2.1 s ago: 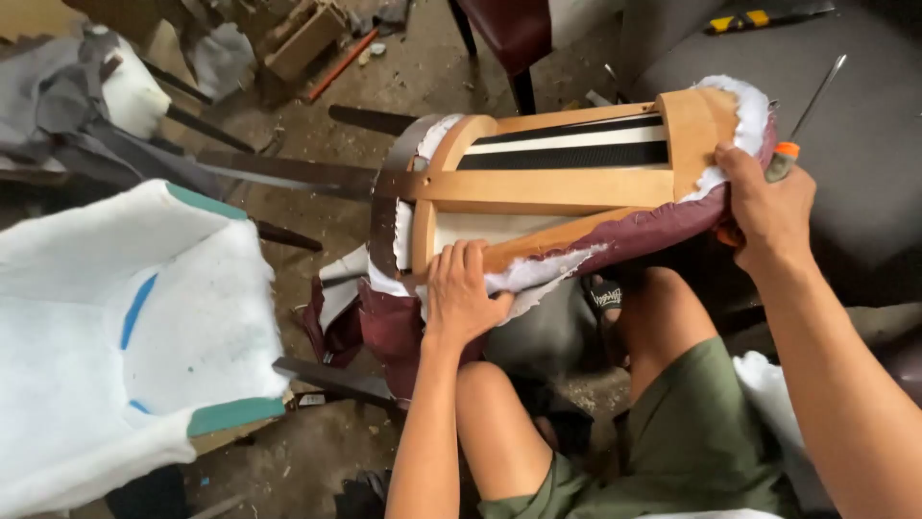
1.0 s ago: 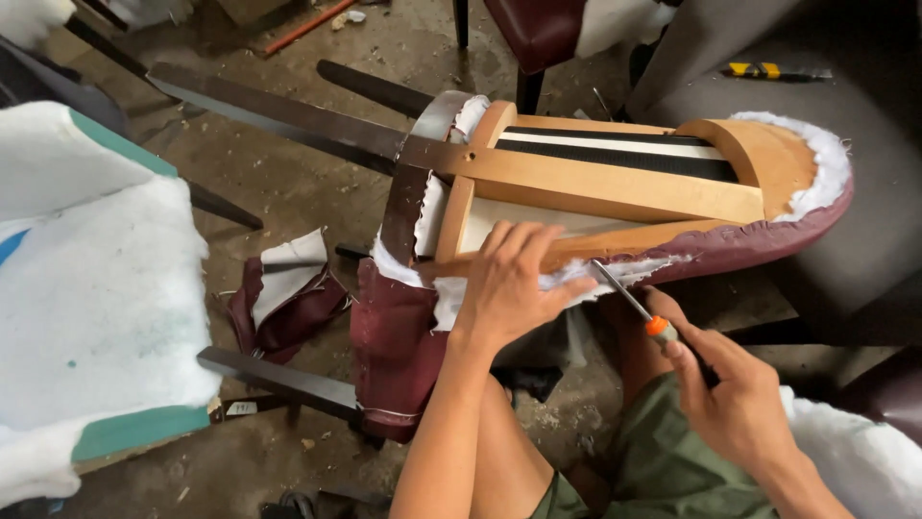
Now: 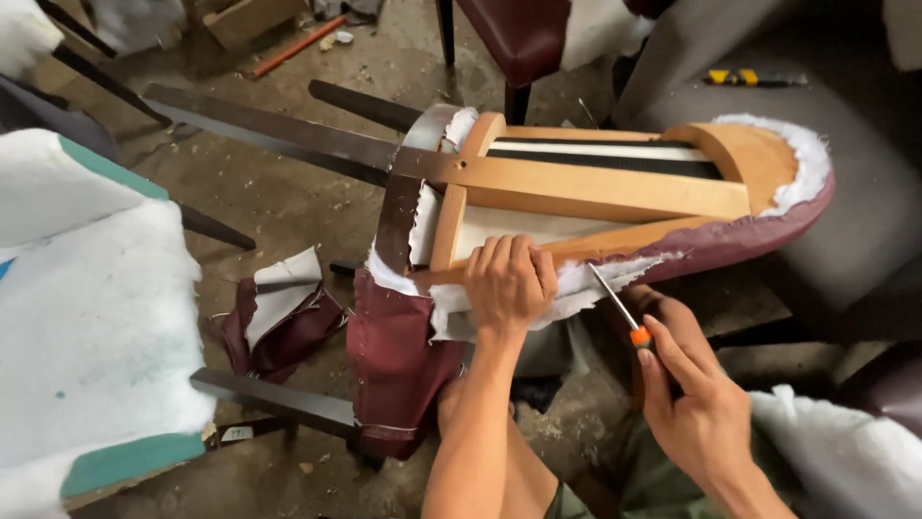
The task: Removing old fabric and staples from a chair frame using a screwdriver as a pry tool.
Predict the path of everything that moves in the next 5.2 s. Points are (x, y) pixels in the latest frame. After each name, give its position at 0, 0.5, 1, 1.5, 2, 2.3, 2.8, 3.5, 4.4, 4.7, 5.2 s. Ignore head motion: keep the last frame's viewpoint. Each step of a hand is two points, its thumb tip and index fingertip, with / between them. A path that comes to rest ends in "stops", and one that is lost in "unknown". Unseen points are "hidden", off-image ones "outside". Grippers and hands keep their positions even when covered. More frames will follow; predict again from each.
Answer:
screwdriver with orange and gray handle: (640, 336) (636, 333) (600, 330) (620, 331) (692, 347) (710, 311) (720, 293) (698, 308) (708, 311) (703, 308) (674, 319)
right hand: (652, 351)/(650, 323) (646, 348)/(642, 320) (616, 322)/(590, 348) (636, 324)/(616, 367) (715, 375)/(688, 350) (731, 335)/(728, 304) (757, 301)/(735, 291) (719, 324)/(714, 293) (741, 335)/(711, 301) (733, 325)/(701, 298) (703, 344)/(678, 310)

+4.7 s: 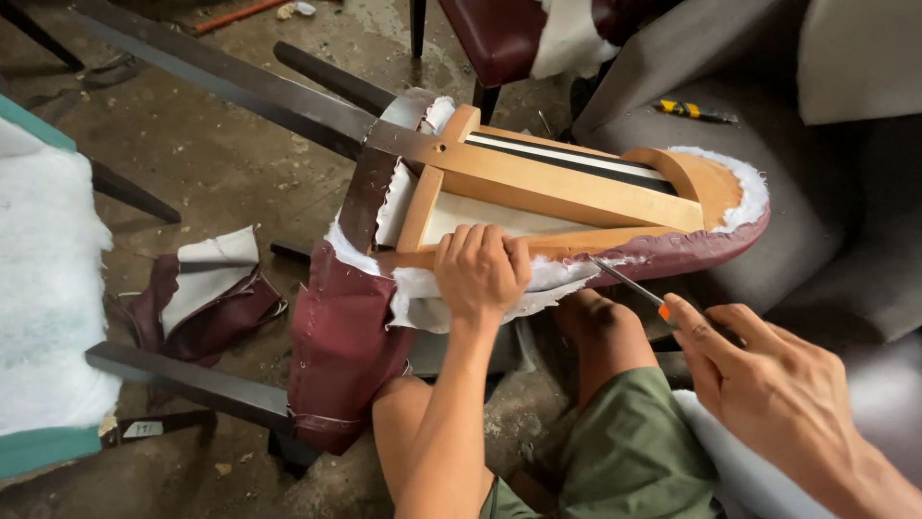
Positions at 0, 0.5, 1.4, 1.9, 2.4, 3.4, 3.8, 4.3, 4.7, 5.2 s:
screwdriver with orange and gray handle: (667, 310) (634, 320) (620, 325) (688, 316) (653, 324) (635, 327) (659, 323) (664, 305) (674, 298) (670, 295)
left hand: (507, 237)/(504, 254) (507, 236)/(504, 256) (506, 241)/(506, 250) (501, 243)/(503, 253) (506, 243)/(505, 253) (501, 242)/(502, 250) (502, 241)/(505, 255) (502, 245)/(500, 255) (477, 247)/(481, 240) (471, 242)/(477, 233)
right hand: (691, 326)/(667, 300) (657, 345)/(639, 312) (633, 324)/(610, 313) (707, 340)/(690, 294) (665, 344)/(655, 312) (656, 322)/(616, 347) (674, 347)/(662, 308) (680, 318)/(678, 297) (694, 308)/(686, 297) (680, 302)/(676, 290)

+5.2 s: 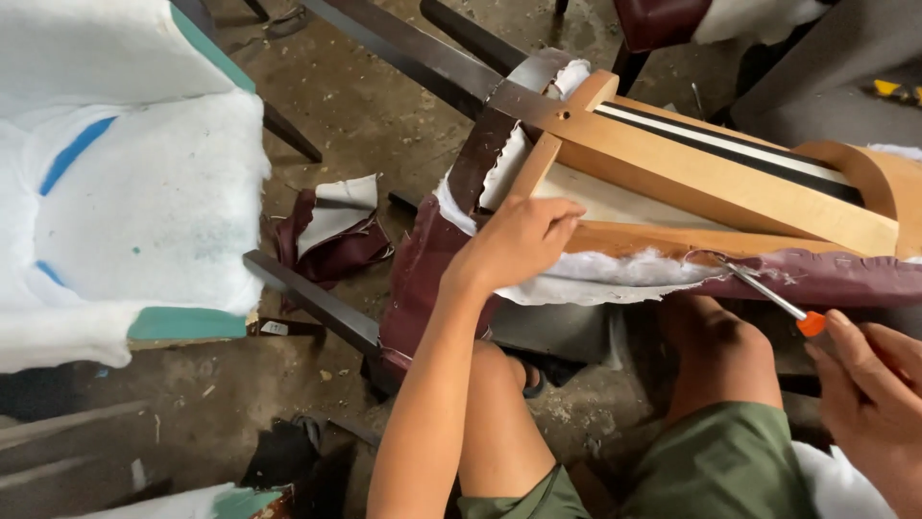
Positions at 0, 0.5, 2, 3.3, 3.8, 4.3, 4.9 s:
wooden chair frame with burgundy upholstery: (619, 202) (620, 201) (609, 207) (596, 208) (596, 212) (595, 211) (586, 214)
screwdriver with orange and gray handle: (812, 324) (784, 335) (588, 292) (541, 212) (534, 208) (539, 207) (560, 182)
left hand: (573, 220)/(583, 212) (518, 258)/(516, 249) (505, 253)/(428, 202) (484, 237)/(436, 228) (485, 237)/(435, 238) (484, 238)/(434, 222) (477, 238)/(432, 218)
right hand: (824, 335)/(823, 320) (790, 355)/(766, 334) (603, 310)/(597, 287) (563, 229)/(553, 204) (553, 225)/(546, 196) (556, 212)/(553, 192) (584, 194)/(574, 167)

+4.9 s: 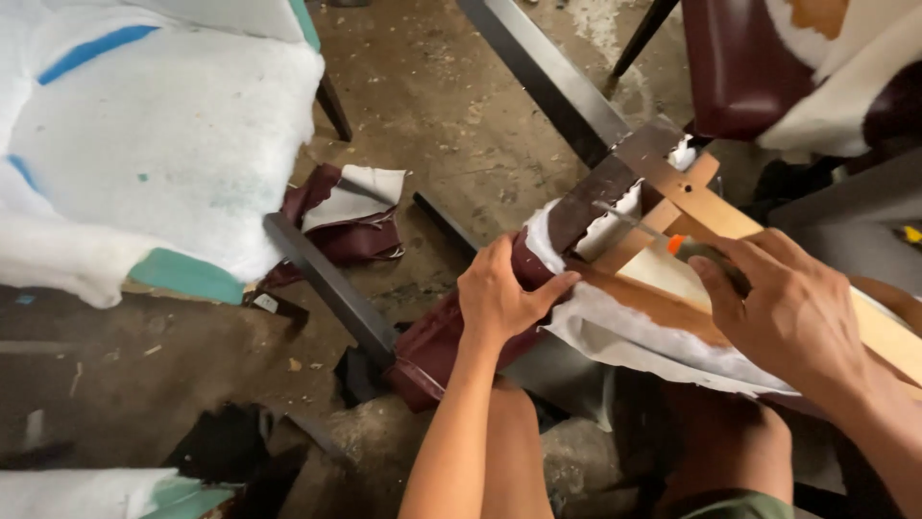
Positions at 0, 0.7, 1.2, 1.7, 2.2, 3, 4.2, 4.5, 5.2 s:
wooden chair frame with burgundy upholstery: (694, 283) (702, 286) (700, 299) (699, 300) (697, 304) stops
screwdriver with orange and gray handle: (677, 245) (663, 240) (680, 260) (673, 259) (677, 259) (676, 257) (671, 258) (671, 260) (658, 264)
left hand: (571, 276)/(512, 241) (577, 273)/(514, 263) (568, 275)/(508, 274) (567, 277)/(507, 279) (568, 279)/(509, 278) (565, 278)/(508, 275) (563, 279)/(507, 276) (563, 280)/(506, 277) (563, 284)/(509, 264)
right hand: (704, 264)/(696, 234) (681, 260)/(688, 249) (696, 285)/(706, 267) (692, 257)/(731, 322) (691, 276)/(704, 262) (696, 280)/(706, 263) (691, 278)/(703, 263) (694, 282)/(705, 267) (674, 259)/(686, 321)

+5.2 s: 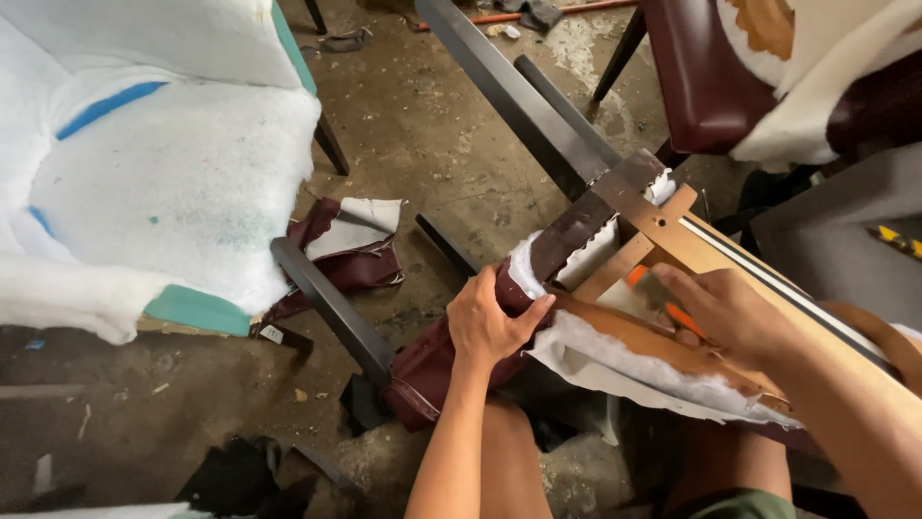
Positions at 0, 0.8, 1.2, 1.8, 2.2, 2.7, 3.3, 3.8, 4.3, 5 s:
wooden chair frame with burgundy upholstery: (671, 314) (675, 346) (695, 335) (751, 325) (776, 300) (736, 289) stops
screwdriver with orange and gray handle: (637, 275) outside outside outside outside outside outside outside outside (890, 468)
left hand: (550, 298)/(499, 283) (558, 309)/(519, 281) (692, 333)/(667, 298) (772, 373)/(691, 348) (793, 380)/(702, 338) (784, 342)/(688, 328) (786, 344)/(692, 328) (784, 339)/(691, 331) (778, 333)/(691, 330) (783, 330)/(694, 327)
right hand: (651, 270)/(667, 328) outside outside/(907, 508) outside outside outside outside outside outside outside/(867, 484)

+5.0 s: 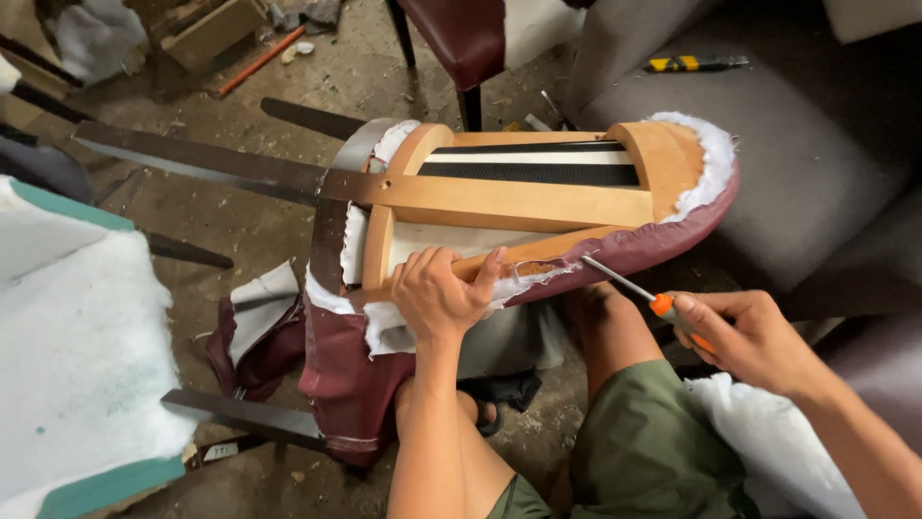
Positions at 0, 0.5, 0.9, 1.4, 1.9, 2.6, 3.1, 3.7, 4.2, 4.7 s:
screwdriver with orange and gray handle: (661, 304) (671, 336) (678, 296) (677, 291) (680, 303) (656, 315) (655, 309) (713, 310) (723, 274) (719, 256)
left hand: (501, 253)/(460, 279) (503, 257)/(462, 276) (505, 255)/(460, 278) (480, 251)/(467, 276) (468, 262)/(466, 278) stops
right hand: (679, 300)/(656, 325) (687, 362)/(669, 329) (698, 326)/(685, 275) (687, 303)/(682, 288) (694, 323)/(686, 296) (663, 332)/(654, 307) (668, 309)/(635, 327) (739, 334)/(726, 287) (748, 287)/(724, 255) (731, 265)/(718, 250)

